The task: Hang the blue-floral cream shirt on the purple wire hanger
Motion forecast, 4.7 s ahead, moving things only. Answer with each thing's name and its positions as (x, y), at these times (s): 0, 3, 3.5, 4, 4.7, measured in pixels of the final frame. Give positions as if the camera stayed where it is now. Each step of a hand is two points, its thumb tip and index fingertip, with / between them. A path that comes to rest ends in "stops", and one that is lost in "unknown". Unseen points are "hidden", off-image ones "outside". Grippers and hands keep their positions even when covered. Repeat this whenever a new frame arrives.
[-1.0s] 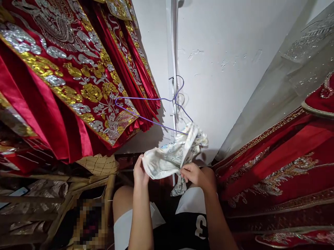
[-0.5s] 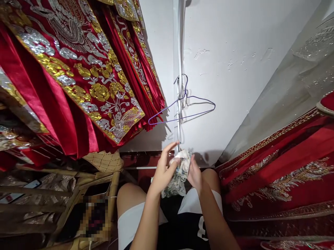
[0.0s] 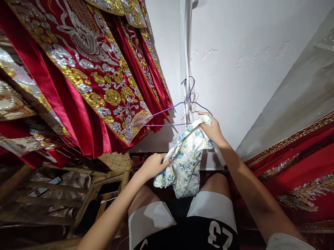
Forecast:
blue-floral cream shirt: (185, 158) (170, 178) (175, 141) (177, 147) (182, 141)
right hand: (199, 123)/(198, 118) outside/(181, 146) (209, 165)/(200, 164) (184, 169)/(188, 180) (188, 171)/(186, 176)

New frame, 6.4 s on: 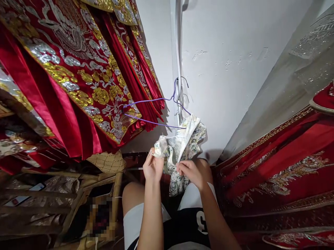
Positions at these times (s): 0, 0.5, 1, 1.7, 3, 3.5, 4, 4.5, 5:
blue-floral cream shirt: (181, 149) (185, 155) (182, 176) (175, 155) (182, 143) (178, 140) (178, 142) (180, 148) (142, 173)
purple wire hanger: (163, 112) (163, 112) (163, 112) (163, 112) (180, 110) (176, 105) (178, 107) (144, 119) (156, 141)
left hand: (152, 151)/(153, 154) (189, 173)/(192, 175) (179, 172)/(178, 167) (149, 151)/(148, 153) (149, 117)/(151, 117) unknown
right hand: (177, 164)/(179, 173) (183, 150)/(175, 154) (184, 169)/(181, 165) (198, 127)/(195, 130) (211, 113)/(210, 109) (206, 117)/(204, 122) (214, 121)/(203, 121) (210, 130)/(181, 130) (186, 144)/(184, 121)

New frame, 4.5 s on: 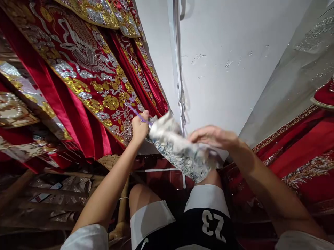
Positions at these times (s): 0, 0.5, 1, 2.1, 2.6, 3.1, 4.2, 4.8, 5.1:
blue-floral cream shirt: (182, 149) (147, 174) (175, 145) (175, 145) (185, 140) (182, 141) (177, 144) (177, 138) (184, 138)
purple wire hanger: (148, 123) (159, 143) (173, 117) (181, 111) stops
left hand: (149, 112)/(151, 122) (172, 127)/(175, 123) (164, 150)/(163, 143) (169, 166)/(161, 162) (182, 168)/(184, 167) (187, 174)/(189, 178) (170, 120)/(171, 124) (135, 106)/(138, 112) unknown
right hand: (208, 132)/(183, 132) (189, 145)/(185, 124) (196, 131)/(194, 106) (182, 164)/(184, 168) (182, 162)/(184, 171) (189, 123)/(194, 135) (188, 133)/(184, 139) (187, 136)/(192, 142) (186, 146)/(191, 155)

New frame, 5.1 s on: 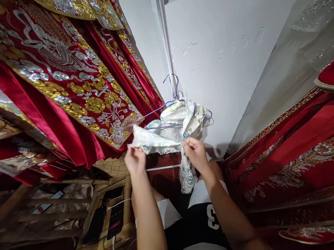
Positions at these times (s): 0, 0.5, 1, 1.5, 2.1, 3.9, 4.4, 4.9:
blue-floral cream shirt: (180, 135) (186, 154) (181, 178) (175, 162) (182, 151) (159, 184) (168, 138) (169, 146)
purple wire hanger: (171, 115) (171, 115) (171, 115) (171, 115) (185, 115) hidden hidden (175, 106)
right hand: (183, 144)/(189, 152) (185, 164)/(188, 173) (171, 168)/(171, 166) (187, 131)/(180, 124) (201, 131)/(195, 132) (191, 234)/(172, 158) (198, 162)/(186, 162) (178, 164)/(181, 175)

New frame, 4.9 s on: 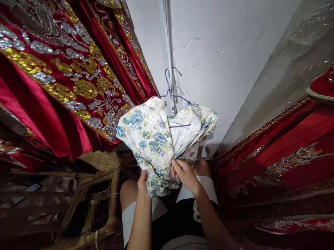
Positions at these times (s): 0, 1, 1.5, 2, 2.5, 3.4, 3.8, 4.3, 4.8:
blue-floral cream shirt: (163, 142) (180, 132) (173, 138) (169, 146) (180, 153) (170, 157) (167, 147) (172, 151) (179, 144)
purple wire hanger: (171, 111) (171, 111) (171, 111) (171, 111) (171, 111) (171, 111) (180, 112) (179, 113) (176, 106)
right hand: (171, 161)/(172, 173) (169, 110)/(166, 120) (173, 120)/(174, 130) (169, 158)/(173, 168) (179, 146)/(170, 147) (187, 126)/(184, 127) (187, 130)/(189, 134) (185, 131)/(183, 134) (211, 115)/(212, 101)

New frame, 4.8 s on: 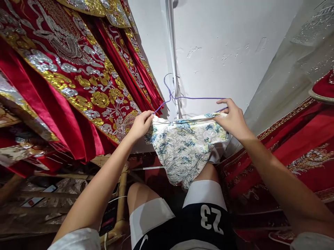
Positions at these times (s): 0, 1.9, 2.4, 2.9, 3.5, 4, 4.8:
blue-floral cream shirt: (184, 146) (188, 130) (142, 181) (173, 138) (171, 138) (176, 138) (180, 135)
purple wire hanger: (180, 110) (163, 98) (141, 153) (185, 103) (176, 113) stops
left hand: (153, 116)/(156, 116) (147, 111)/(148, 116) (151, 111)/(163, 128) (152, 144)/(158, 141) (180, 165)/(175, 154) (178, 166)/(174, 155) (180, 166)/(182, 169)
right hand: (215, 117)/(215, 103) (244, 74)/(208, 94) (174, 152)/(165, 124) (202, 119)/(203, 94) (183, 159)/(187, 166) (187, 157)/(193, 168) (182, 138)/(181, 145)

